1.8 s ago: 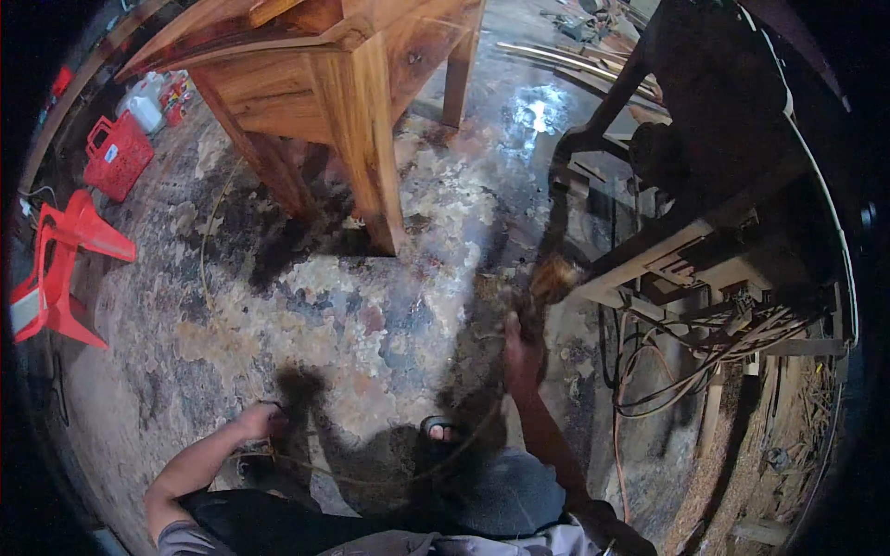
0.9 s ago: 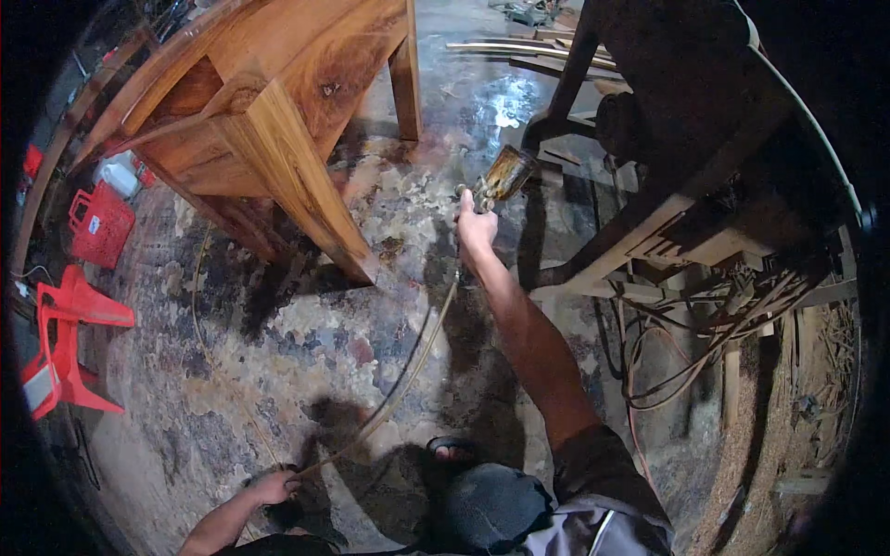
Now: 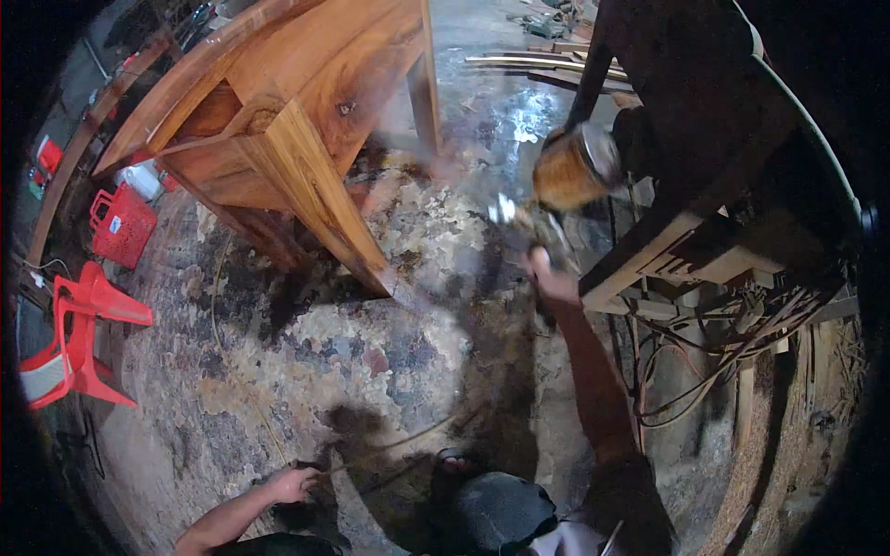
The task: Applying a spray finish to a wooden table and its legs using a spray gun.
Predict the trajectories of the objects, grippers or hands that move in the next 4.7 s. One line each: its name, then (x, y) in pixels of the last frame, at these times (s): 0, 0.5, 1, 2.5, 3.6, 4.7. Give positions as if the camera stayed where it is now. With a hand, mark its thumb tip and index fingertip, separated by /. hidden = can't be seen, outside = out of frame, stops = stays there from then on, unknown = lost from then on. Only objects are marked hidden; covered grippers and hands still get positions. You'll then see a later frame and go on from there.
metal spray gun with cup: (545, 215) (535, 121) (552, 138) (544, 102) (539, 87) (522, 40)
yellow air hose: (442, 425) (455, 408) (466, 420) (479, 418) (491, 391) (503, 366)
left hand: (316, 487)/(319, 476) (323, 488)/(331, 472) (325, 482)/(331, 472) (330, 484)/(338, 474) (328, 478)/(338, 465) (332, 468)/(334, 455)
right hand: (524, 246)/(517, 236) (521, 155)/(516, 168) (547, 180)/(543, 191) (540, 140)/(540, 163) (535, 120)/(535, 142) (513, 75)/(517, 102)

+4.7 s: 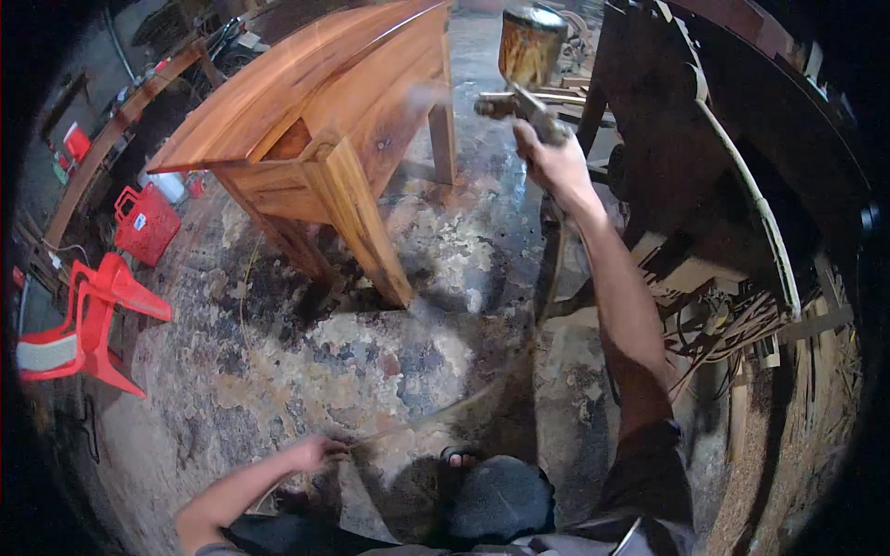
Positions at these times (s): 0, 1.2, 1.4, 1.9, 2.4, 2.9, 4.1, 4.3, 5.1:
metal spray gun with cup: (523, 95) (530, 61) (518, 29) (525, 80) (517, 94) (504, 11) (475, 19) outside (511, 18)
yellow air hose: (503, 375) (504, 355) (476, 311) (521, 390) (530, 400) (489, 282) (532, 410) (541, 358) (530, 324)
left hand: (340, 460)/(343, 450) (343, 457)/(349, 447) (351, 454)/(356, 444) (336, 450)/(346, 445) (337, 453)/(345, 444) (359, 450)/(363, 440) (353, 444)/(361, 437) (358, 446)/(369, 435) (371, 455)/(374, 452)
right hand: (515, 125)/(518, 146) (515, 87)/(525, 107) (493, 43)/(508, 53) (519, 125)/(524, 144) (530, 136)/(530, 164) (486, 23)/(500, 32) (488, 50)/(502, 88) (477, 13)/(501, 43) (494, 38)/(513, 45)

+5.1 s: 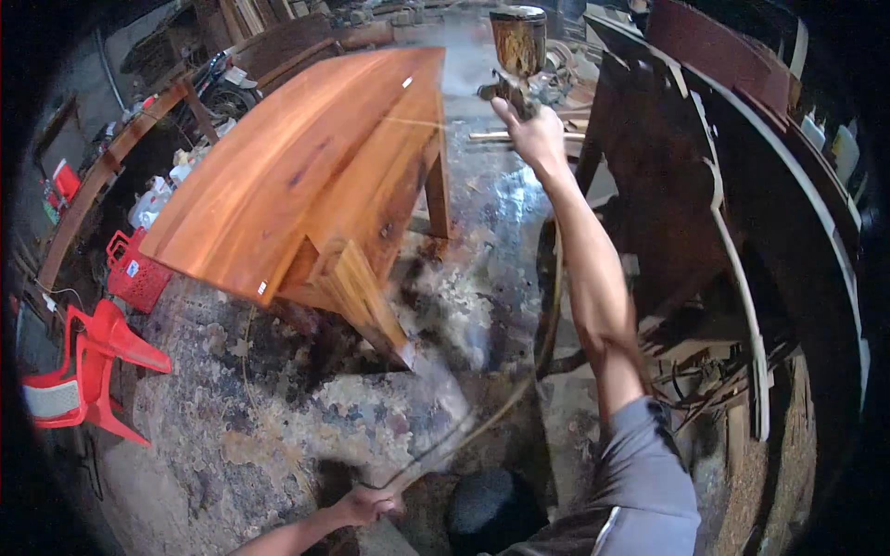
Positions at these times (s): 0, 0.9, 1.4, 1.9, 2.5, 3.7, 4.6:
metal spray gun with cup: (513, 81) (527, 423) (469, 448) (424, 470) (430, 465) (472, 260) (497, 401)
yellow air hose: (531, 378) (453, 554) outside outside (392, 552) (435, 407) (400, 500)
left hand: (388, 509)/(390, 505) (438, 467)/(437, 426) (427, 473)/(435, 443) (412, 491)/(416, 470) (401, 472)/(408, 463) (373, 480)/(359, 456) (307, 499)/(309, 490)
right hand: (496, 106)/(514, 109) (517, 463)/(514, 434) (471, 483)/(468, 464) (448, 498)/(439, 476) (447, 494)/(441, 476) (453, 277)/(462, 279) (470, 425)/(468, 422)

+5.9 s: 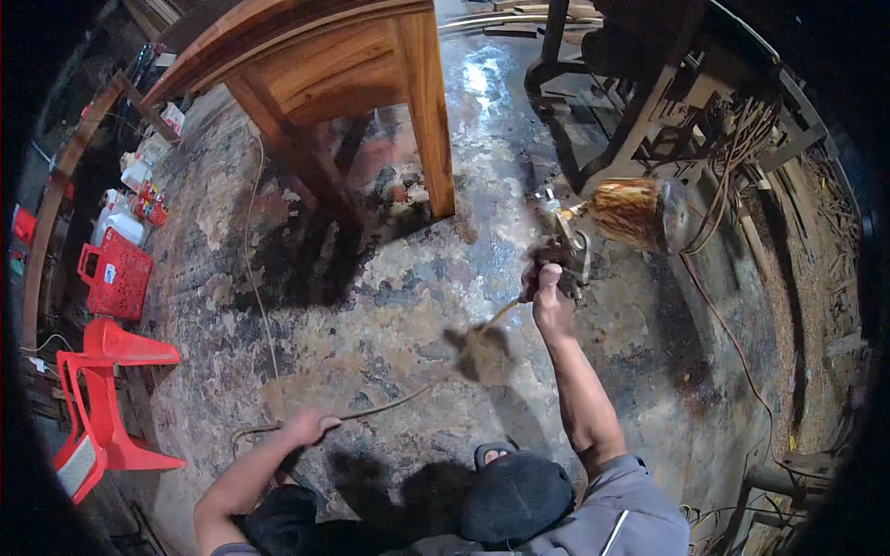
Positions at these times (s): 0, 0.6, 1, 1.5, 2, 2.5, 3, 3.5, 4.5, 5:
metal spray gun with cup: (576, 225) (492, 279) (505, 271) (433, 282) (411, 258) (386, 220) (371, 231) (341, 301) (343, 354) (388, 307)
yellow air hose: (423, 389) (400, 442) (374, 393) (339, 414) (316, 373) (306, 327) (291, 331) (249, 361) (256, 420) (326, 397)
left hand: (338, 423)/(334, 418) (299, 384)/(299, 379) (300, 358)/(304, 354) (256, 378)/(259, 373) (239, 361)/(242, 354) (251, 346)/(252, 341) (229, 335)/(231, 326) (262, 317)/(276, 302) (326, 322)/(317, 325) (289, 403)/(290, 380)
right hand: (548, 265)/(526, 260) (475, 297)/(483, 314) (447, 294)/(454, 300) (403, 290)/(418, 295) (385, 266)/(398, 274) (354, 232)/(370, 227) (344, 238)/(361, 246) (318, 316)/(323, 301) (334, 375)/(336, 361) (361, 323)/(378, 309)

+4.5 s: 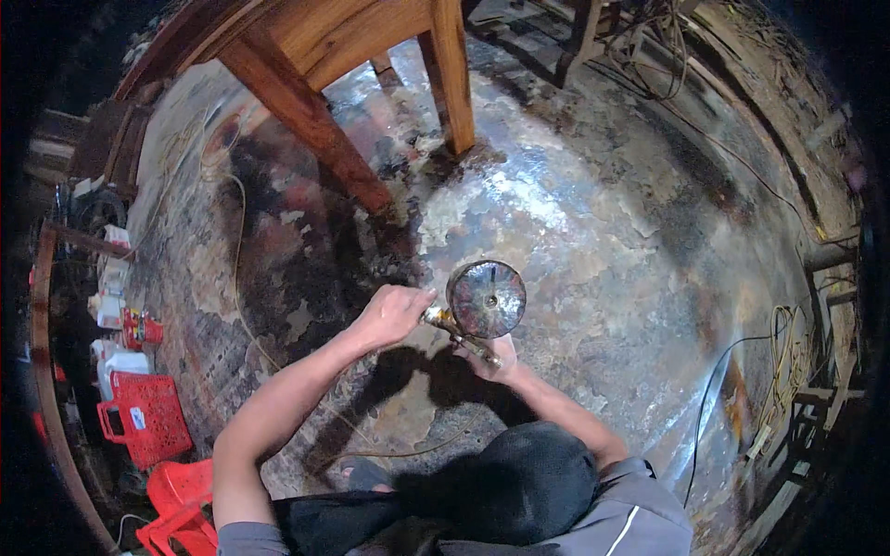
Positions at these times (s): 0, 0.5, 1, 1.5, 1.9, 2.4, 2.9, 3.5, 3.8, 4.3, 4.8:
metal spray gun with cup: (462, 320) (479, 247) (463, 194) (477, 178) (444, 197) (471, 196) (515, 169) (504, 167) (518, 155) (548, 117) (512, 115)
yellow air hose: (406, 455) (443, 390) (418, 354) (421, 342) (423, 352) (428, 356) (447, 342) (461, 346) (468, 348) (477, 337) (474, 338)
left hand: (432, 293)/(417, 308) (412, 421)/(396, 398) (378, 399)/(371, 399) (384, 395)/(379, 392) (385, 398)/(382, 394) (390, 398)/(385, 396) (393, 400)/(387, 397) (391, 404)/(389, 397) stops
right hand: (459, 350)/(456, 333) (460, 280)/(471, 254) (445, 234)/(455, 218) (446, 217)/(460, 206) (440, 235)/(446, 216) (450, 242)/(461, 215) (479, 206)/(495, 201) (479, 219)/(491, 216) (486, 210)/(498, 202) (502, 173)/(514, 154) (484, 176)/(490, 191)

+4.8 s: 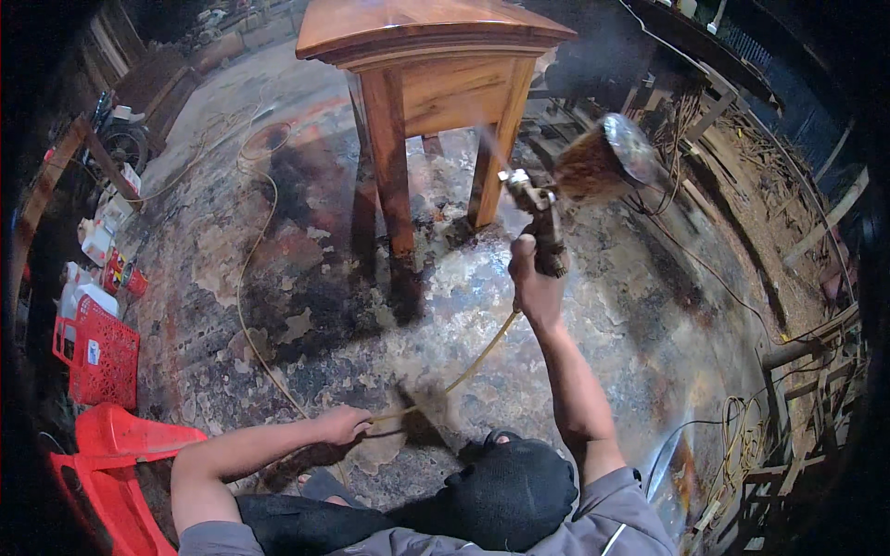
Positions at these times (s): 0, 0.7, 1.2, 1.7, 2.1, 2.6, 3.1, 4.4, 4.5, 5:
metal spray gun with cup: (548, 200) (569, 190) (463, 215) (614, 177) (487, 187) (649, 136) (551, 36) (517, 328) (508, 338) (511, 284)
yellow air hose: (456, 381) (457, 359) (443, 377) (469, 359) (451, 377) (505, 368) (516, 400) (431, 467) (426, 460) (471, 429)
left hand: (370, 427)/(370, 422) (376, 424)/(376, 418) (369, 427)/(368, 423) (380, 418)/(379, 414) (373, 429)/(371, 422) (384, 419)/(388, 411) (389, 440)/(398, 427) (486, 316)/(488, 314) (478, 320)/(477, 326) (403, 447)/(400, 423)
right hand: (522, 234)/(519, 247) (530, 217)/(532, 223) (450, 258)/(461, 247) (563, 197)/(569, 202) (459, 244)/(463, 225) (608, 166)/(602, 190) (554, 64)/(549, 124) (505, 370)/(500, 361) (497, 379)/(495, 377) (507, 313)/(510, 302)

